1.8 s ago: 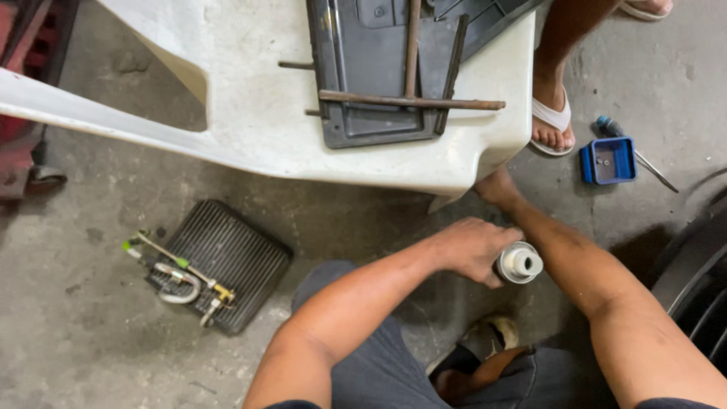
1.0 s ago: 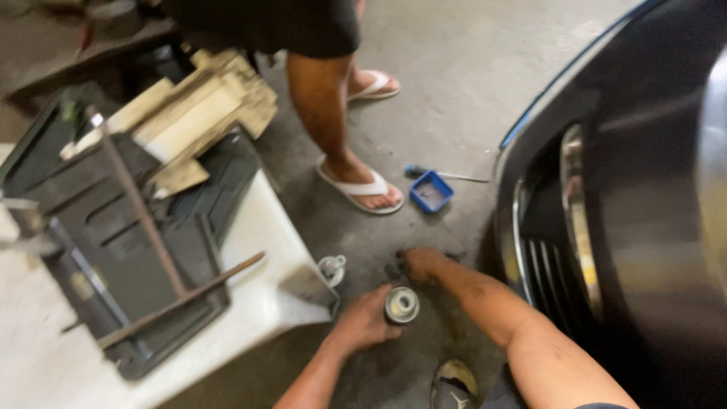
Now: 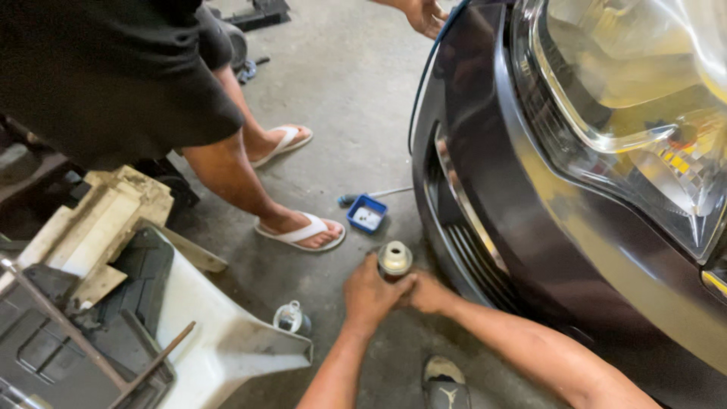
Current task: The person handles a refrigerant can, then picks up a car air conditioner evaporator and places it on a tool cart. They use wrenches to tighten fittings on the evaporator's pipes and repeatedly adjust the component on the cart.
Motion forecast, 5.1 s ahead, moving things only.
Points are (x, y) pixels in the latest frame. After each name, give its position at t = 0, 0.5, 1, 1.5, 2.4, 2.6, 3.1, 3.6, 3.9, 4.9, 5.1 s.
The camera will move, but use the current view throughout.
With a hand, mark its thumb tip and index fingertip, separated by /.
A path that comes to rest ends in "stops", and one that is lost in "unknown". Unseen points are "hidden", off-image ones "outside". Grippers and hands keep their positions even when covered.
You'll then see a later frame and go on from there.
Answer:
refrigerant can: (393, 261) (377, 264) (330, 295) (462, 211) hidden hidden hidden hidden hidden outside outside
left hand: (415, 277)/(383, 257) (401, 268)/(363, 239) (361, 299)/(303, 274) (562, 208)/(412, 131) unknown
right hand: (395, 304)/(390, 279) (379, 297)/(366, 274) (330, 286)/(319, 261) (365, 248)/(370, 178) unknown

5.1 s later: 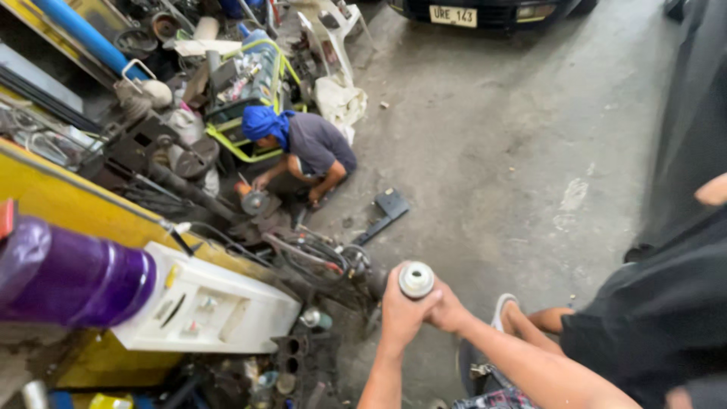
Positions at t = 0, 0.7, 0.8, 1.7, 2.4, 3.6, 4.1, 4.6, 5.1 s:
refrigerant can: (416, 283) (462, 98) (464, 72) outside outside hidden outside outside outside
left hand: (440, 293)/(412, 264) (419, 129)/(411, 129) (431, 90)/(424, 91) outside outside outside outside outside outside
right hand: (412, 309)/(411, 273) (455, 119)/(459, 99) (456, 94)/(462, 78) outside outside unknown

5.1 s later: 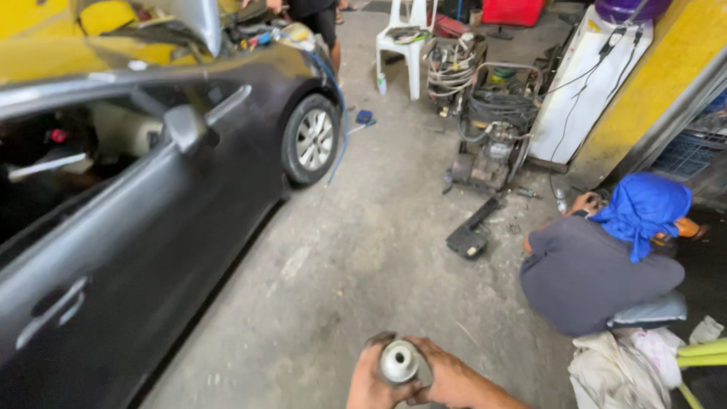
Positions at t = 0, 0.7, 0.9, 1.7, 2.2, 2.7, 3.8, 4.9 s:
refrigerant can: (400, 364) (337, 179) (353, 130) (385, 24) (434, 9) (451, 34) (440, 17) (440, 17)
left hand: (415, 384)/(393, 339) (347, 182)/(339, 169) (356, 138)/(354, 127) (370, 41)/(368, 40) outside (372, 11)/(370, 14) outside (368, 11)/(369, 15)
right hand: (416, 391)/(408, 345) (368, 188)/(369, 170) (351, 140)/(355, 118) (384, 28)/(392, 22) (431, 10)/(445, 8) (450, 29)/(464, 31) (432, 15)/(446, 16) (373, 19)/(374, 25)

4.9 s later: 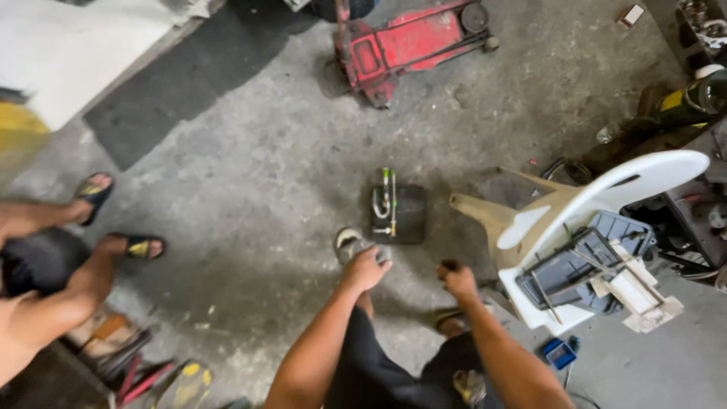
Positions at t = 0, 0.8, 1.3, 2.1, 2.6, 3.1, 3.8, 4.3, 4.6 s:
finned AC evaporator with pipes: (396, 214) (393, 226) (437, 206) (598, 34) outside outside outside outside outside
left hand: (395, 261)/(382, 248) (359, 258)/(355, 254) (355, 202)/(329, 160) outside outside outside outside outside outside
right hand: (433, 260)/(436, 258) (374, 218)/(378, 213) (466, 211)/(435, 227) outside outside outside outside outside outside

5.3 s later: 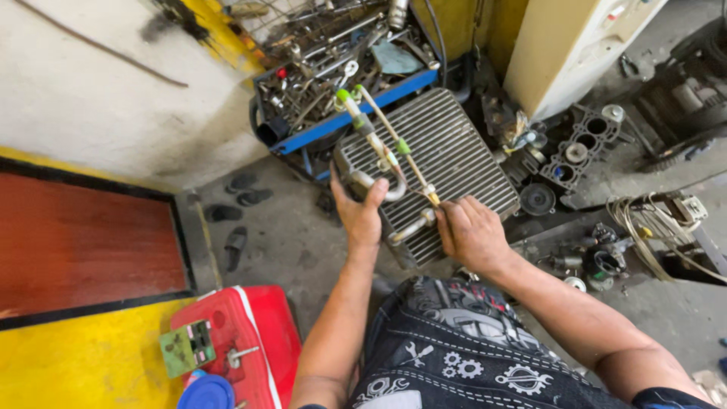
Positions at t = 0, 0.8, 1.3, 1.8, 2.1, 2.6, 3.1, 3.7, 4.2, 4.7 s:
finned AC evaporator with pipes: (426, 176) (360, 177) (318, 159) (332, 132) (351, 108) (346, 83) (349, 88) stops
left hand: (384, 184)/(337, 159) (326, 171)/(301, 148) (286, 163)/(266, 160) (302, 141)/(288, 143) (324, 105)/(309, 102) (327, 71)/(319, 70) (322, 86)/(324, 95) (313, 102)/(304, 107) (303, 85)/(300, 88) (296, 83)/(294, 80)
right hand: (438, 214)/(442, 208) (360, 201)/(365, 186) (317, 172)/(317, 163) (328, 137)/(328, 132) (343, 114)/(350, 110) (333, 91)/(339, 84) (341, 107)/(351, 101) (359, 95)/(363, 94) (411, 119)/(415, 119) (387, 140)/(389, 142)

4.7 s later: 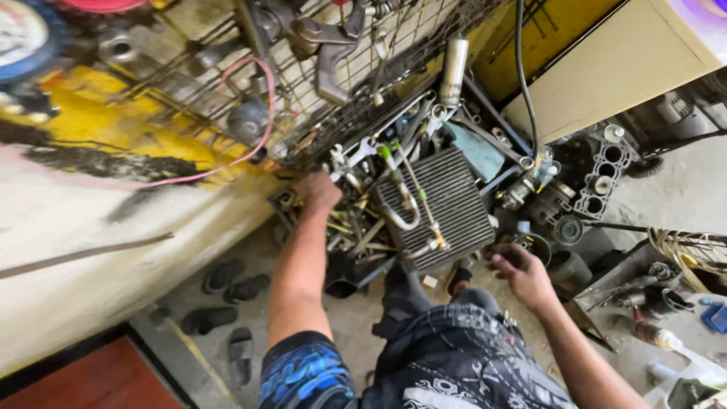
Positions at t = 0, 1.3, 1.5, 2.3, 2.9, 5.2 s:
open-end steel wrench: (346, 166) (368, 189) (366, 176) (375, 177) (401, 181) (415, 185)
left hand: (334, 185)/(325, 178) (390, 186)/(390, 180) (386, 178)/(385, 174) (389, 174)/(380, 171) (418, 189)/(406, 196) (434, 197)/(420, 196)
right hand: (497, 257)/(492, 253) (532, 244)/(528, 240) (545, 240)/(540, 238) (559, 227)/(552, 226) (521, 217)/(515, 217) (592, 45)/(591, 47)

